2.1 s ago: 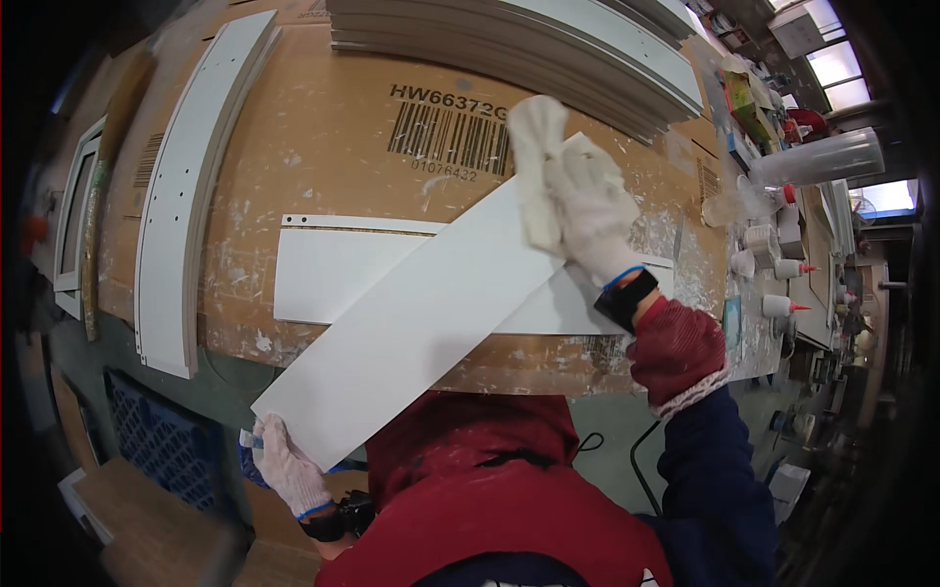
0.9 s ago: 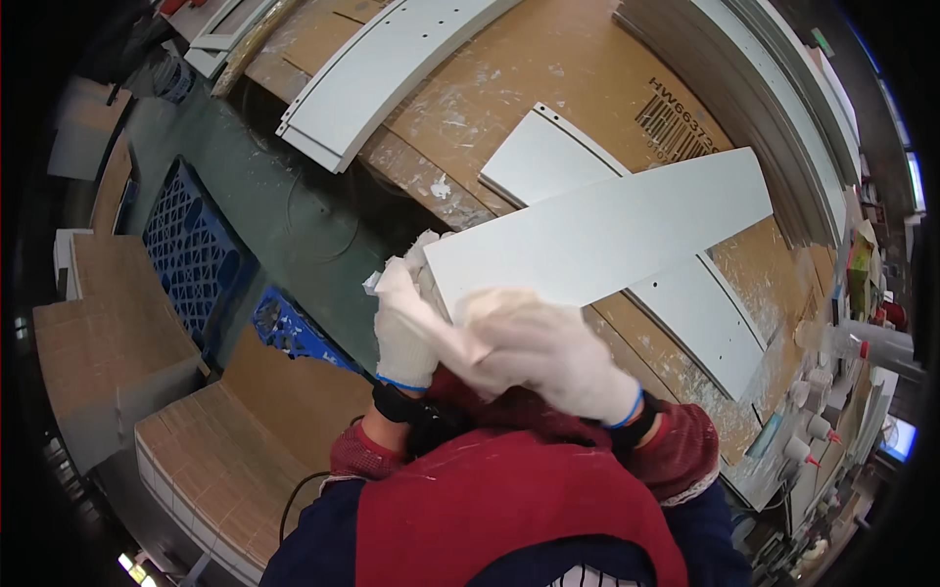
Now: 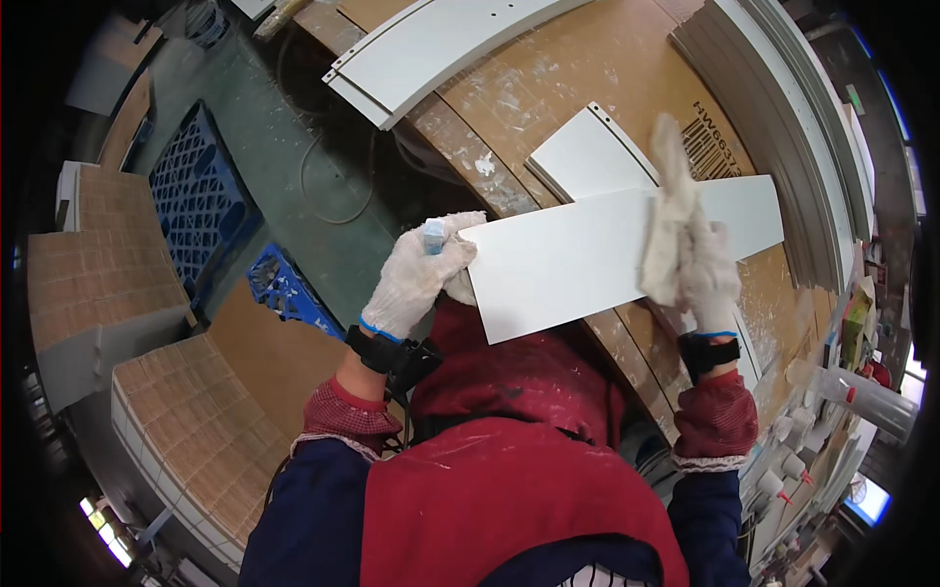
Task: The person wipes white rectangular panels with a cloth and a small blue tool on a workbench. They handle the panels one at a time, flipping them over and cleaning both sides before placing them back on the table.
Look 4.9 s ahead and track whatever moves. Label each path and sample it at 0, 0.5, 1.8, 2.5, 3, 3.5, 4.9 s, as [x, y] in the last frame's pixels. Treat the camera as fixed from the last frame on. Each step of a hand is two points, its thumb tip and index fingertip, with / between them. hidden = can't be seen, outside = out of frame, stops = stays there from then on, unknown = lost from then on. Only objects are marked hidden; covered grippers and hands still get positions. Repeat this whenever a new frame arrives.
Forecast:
white rectangular panel with groove and holes: [624, 249] [639, 243] [620, 240] [610, 244] [623, 249] [624, 251] [630, 229]
cream wiping cloth: [670, 220] [602, 281] [714, 211] [702, 186] [774, 266] [787, 275] [813, 313]
small blue and white tool: [433, 236] [410, 241] [453, 345] [423, 328] [430, 315] [442, 316] [396, 274]
left hand: [472, 246]/[479, 223] [451, 241]/[460, 222] [466, 314]/[484, 298] [435, 300]/[456, 280] [446, 307]/[458, 267] [451, 285]/[477, 264] [393, 259]/[408, 221]
right hand: [684, 238]/[692, 200] [647, 303]/[642, 253] [690, 272]/[715, 234] [703, 261]/[706, 219] [783, 272]/[783, 265] [780, 290]/[791, 267] [809, 342]/[823, 338]

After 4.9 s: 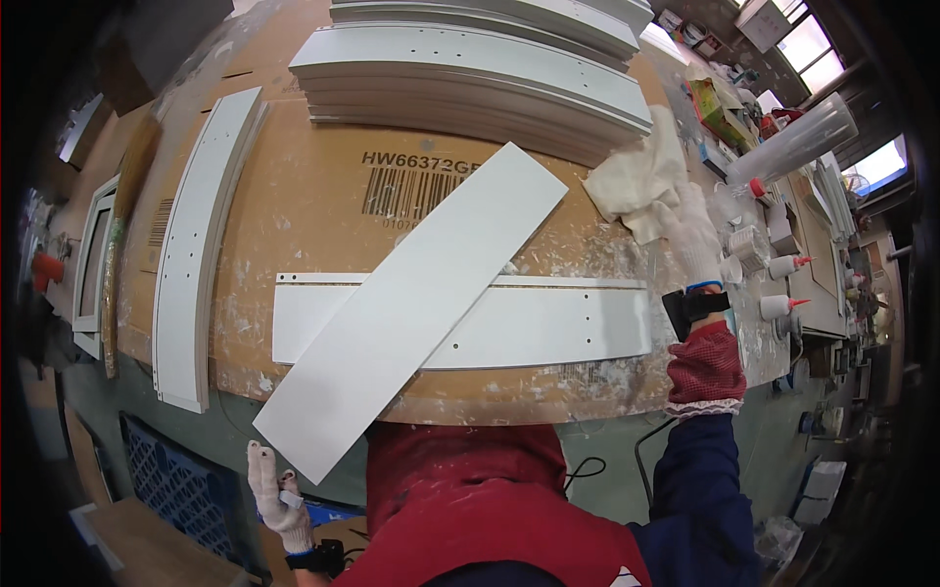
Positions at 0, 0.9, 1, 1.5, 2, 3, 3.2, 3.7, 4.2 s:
metal scraper blade: hidden hidden hidden [652, 276] [436, 325] [513, 199] [570, 177] [566, 202] [581, 212]
small blue and white tool: [289, 484] [270, 476] [271, 477] [278, 508] [272, 504] [270, 510] [271, 507] stops
left hand: [282, 476]/[266, 450] [288, 456]/[255, 434] [288, 456]/[253, 434] [291, 485]/[258, 465] [287, 487]/[281, 481] [283, 493]/[281, 489] [286, 490]/[283, 486] stops
right hand: [662, 204]/[675, 181] [650, 264]/[661, 265] [644, 258]/[657, 261] [650, 263]/[657, 266] [476, 338]/[460, 322] [535, 213]/[533, 209] [571, 183]/[574, 194] [566, 203]/[563, 207] [582, 213]/[585, 192]

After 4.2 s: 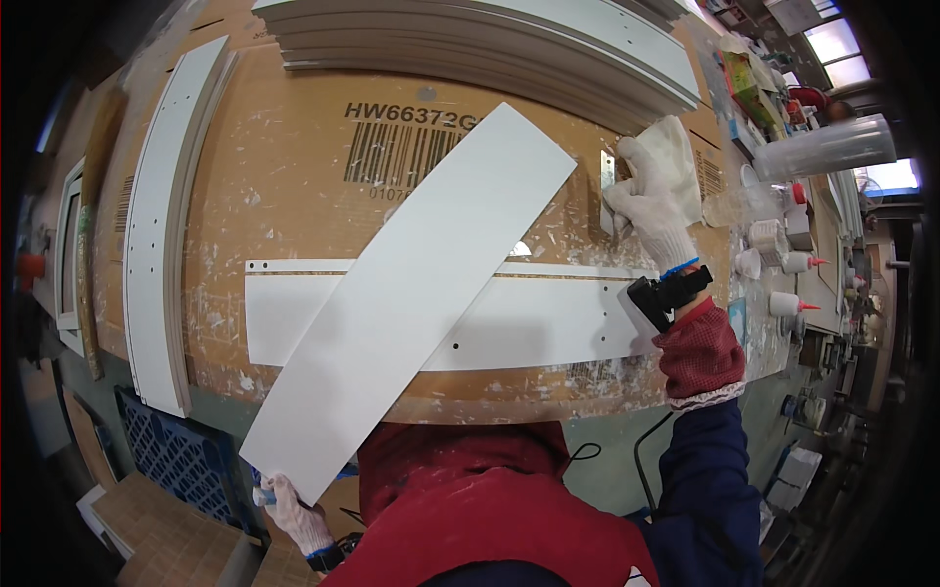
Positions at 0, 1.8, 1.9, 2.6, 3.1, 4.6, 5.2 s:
metal scraper blade: [607, 188] [567, 177] [549, 188] [540, 159] [483, 225] [532, 197] [591, 136]
right hand: [609, 190]/[613, 164] [582, 205]/[576, 189] [567, 215]/[564, 202] [559, 172]/[567, 170] [513, 234]/[518, 225] [552, 211]/[551, 202] [595, 146]/[602, 141]

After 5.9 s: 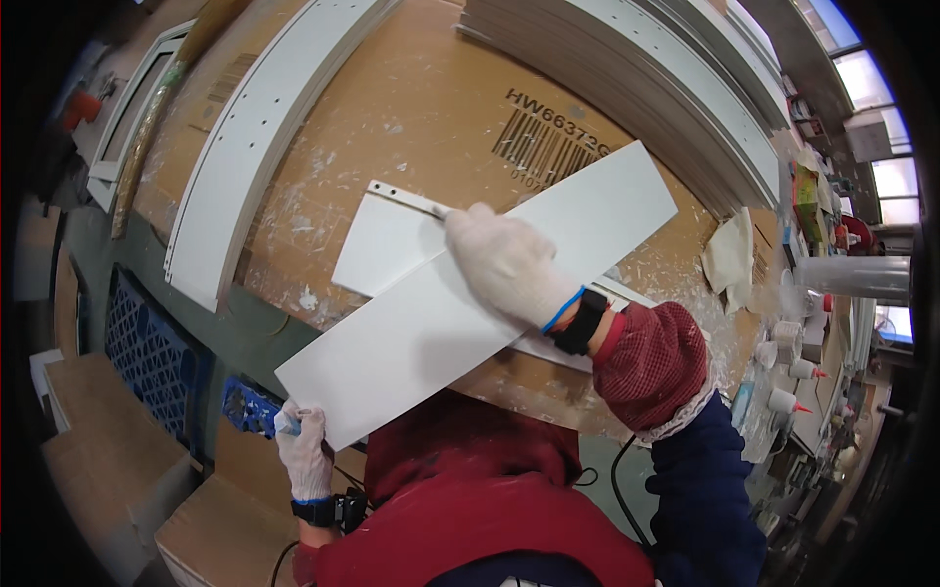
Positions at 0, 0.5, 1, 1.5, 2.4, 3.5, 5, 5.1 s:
white rectangular panel with groove and holes: [477, 293] [453, 315] [459, 309] [481, 294] [469, 294] [481, 290] [454, 321] [428, 331]
metal scraper blade: [439, 214] [648, 161] [525, 207] [363, 281] [690, 206] [362, 364] [320, 317] [310, 334]
small blue and white tool: [288, 424] [300, 413] [278, 411] [295, 408] [317, 424] [262, 431] hidden hidden
left hand: [316, 405]/[313, 392] [322, 403]/[321, 369] [287, 401]/[322, 374] [322, 397]/[319, 371] [321, 399]/[306, 364] [283, 419]/[278, 400] [295, 405]/[308, 384] [279, 414]/[284, 411]
right hand: [477, 247]/[469, 238] [635, 173]/[639, 165] [346, 390]/[331, 377] [404, 296]/[403, 284] [695, 194]/[691, 205] [403, 380]/[386, 364] [299, 406]/[279, 386] [324, 385]/[311, 365]

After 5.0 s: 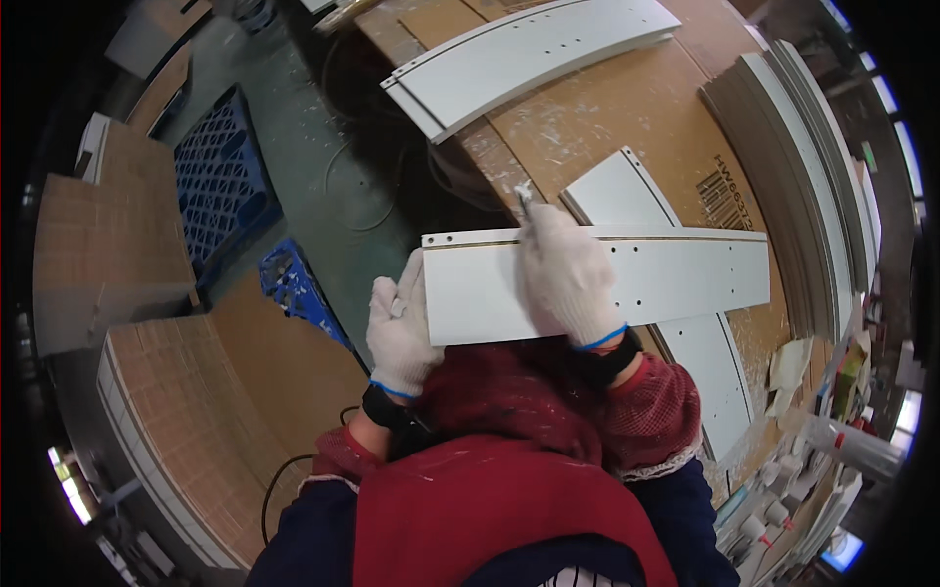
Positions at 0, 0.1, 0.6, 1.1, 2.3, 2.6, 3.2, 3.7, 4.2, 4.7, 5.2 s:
white rectangular panel with groove and holes: [617, 279] [597, 275] [582, 275] [568, 278] [611, 278] [603, 277] [589, 285] [579, 270] [595, 276] [611, 270] [601, 272]
metal scraper blade: [526, 208] [481, 225] [548, 202] [461, 217] [572, 198] [716, 206] [759, 227] [642, 283] [647, 288] [653, 293] [659, 298]
small blue and white tool: hidden hidden [401, 316] [404, 319] [379, 327] [367, 328] [337, 320] [329, 308] [345, 311] [368, 307] [332, 304]
left hand: [417, 281]/[438, 272] [385, 285]/[400, 283] [436, 312]/[453, 278] [440, 316]/[452, 277] [415, 321]/[422, 286] [401, 320]/[403, 288] [366, 321]/[367, 292] [358, 311]/[355, 283] [376, 308]/[383, 286] [390, 300]/[396, 324] [368, 296]/[377, 265]
right hand: [438, 279]/[438, 247] [461, 278]/[460, 254] [552, 231]/[557, 222] [469, 237]/[474, 235] [582, 221]/[581, 216] [718, 220]/[716, 209] [763, 240]/[761, 233] [656, 318]/[650, 285] [781, 298]/[785, 291] [590, 289]/[585, 251] [660, 322]/[653, 305]

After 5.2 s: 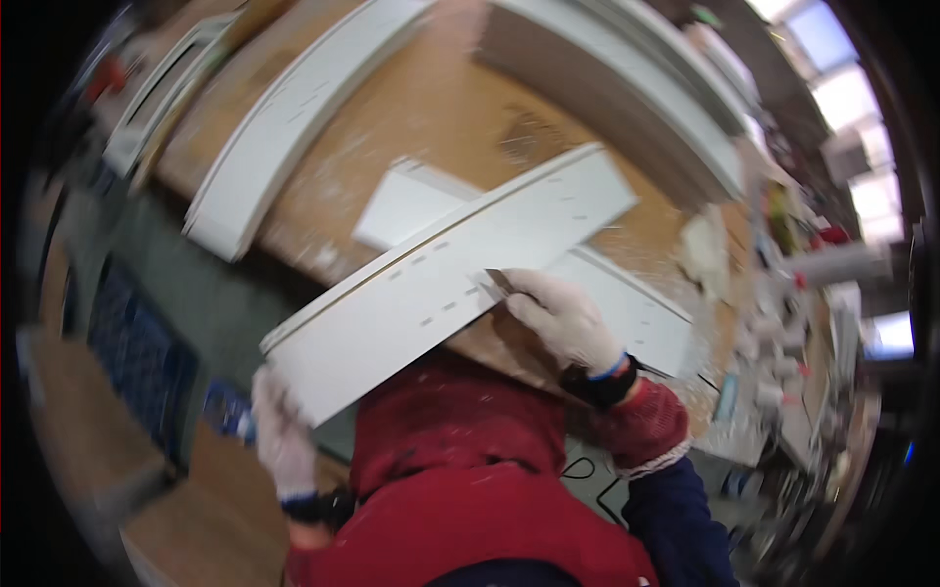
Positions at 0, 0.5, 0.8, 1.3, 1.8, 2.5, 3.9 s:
white rectangular panel with groove and holes: [455, 276] [526, 237] [559, 237] [532, 216] [487, 216] [458, 278] [466, 290]
metal scraper blade: [499, 280] [645, 251] stops
small blue and white tool: [247, 427] [312, 378] [370, 336] [488, 254] [622, 240] [623, 147] [601, 130]
left hand: [267, 408]/[266, 376] [373, 312]/[394, 271] [515, 306]/[515, 283] [474, 284]/[470, 265] [371, 279]/[365, 264] [276, 384]/[285, 373] [279, 389]/[282, 379]
right hand: [512, 302]/[499, 289] [518, 302]/[527, 260] [432, 351]/[441, 294] [507, 284]/[492, 264] [636, 254]/[628, 233] [622, 148]/[623, 132] [600, 128]/[600, 114]

